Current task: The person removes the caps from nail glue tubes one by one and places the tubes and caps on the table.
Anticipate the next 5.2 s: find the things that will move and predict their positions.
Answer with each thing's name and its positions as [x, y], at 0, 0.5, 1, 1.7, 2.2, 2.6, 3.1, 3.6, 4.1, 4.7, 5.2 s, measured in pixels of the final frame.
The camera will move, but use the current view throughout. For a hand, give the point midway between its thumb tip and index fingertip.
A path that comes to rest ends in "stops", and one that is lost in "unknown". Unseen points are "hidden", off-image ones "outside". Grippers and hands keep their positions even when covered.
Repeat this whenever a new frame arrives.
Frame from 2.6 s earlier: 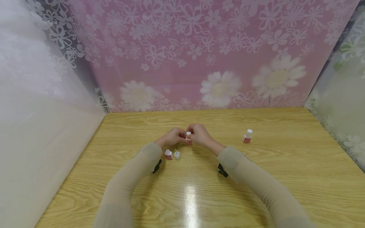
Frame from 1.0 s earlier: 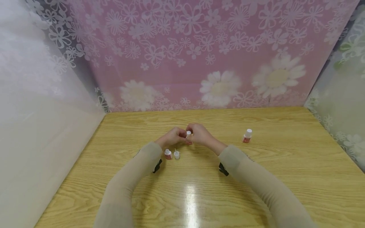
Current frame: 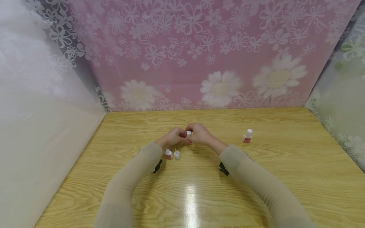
right hand: [190, 135] [191, 134] [191, 134] [191, 134] [192, 135] [191, 134] [191, 136] [192, 132] [191, 131] [192, 129] [192, 127]

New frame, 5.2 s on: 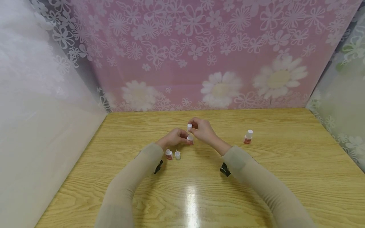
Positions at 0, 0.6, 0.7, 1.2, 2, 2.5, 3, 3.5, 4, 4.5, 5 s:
white glue cap with brush: [189, 127] [191, 126] [190, 126] [190, 126] [196, 120] [199, 118] [200, 116] [200, 118] [197, 125] [197, 131] [196, 137]
right hand: [192, 127] [193, 126] [193, 126] [193, 126] [199, 118] [203, 115] [206, 117] [204, 119] [200, 127] [200, 133] [200, 139]

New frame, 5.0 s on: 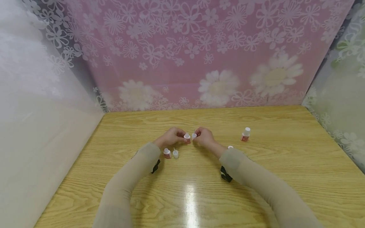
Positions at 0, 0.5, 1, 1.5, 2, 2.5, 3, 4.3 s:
left hand: [193, 140] [193, 140] [193, 139] [190, 134] [185, 120] [195, 122] [210, 130] [233, 150]
right hand: [198, 138] [199, 140] [198, 140] [197, 135] [197, 125] [204, 125] [221, 127] [236, 143]

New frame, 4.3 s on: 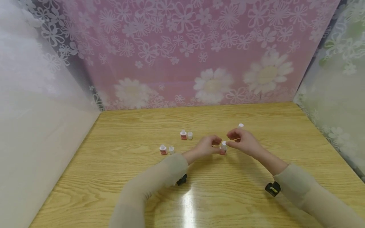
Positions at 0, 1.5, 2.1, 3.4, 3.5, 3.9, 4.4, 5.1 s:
left hand: [227, 146] [228, 153] stops
right hand: [230, 139] [225, 147] stops

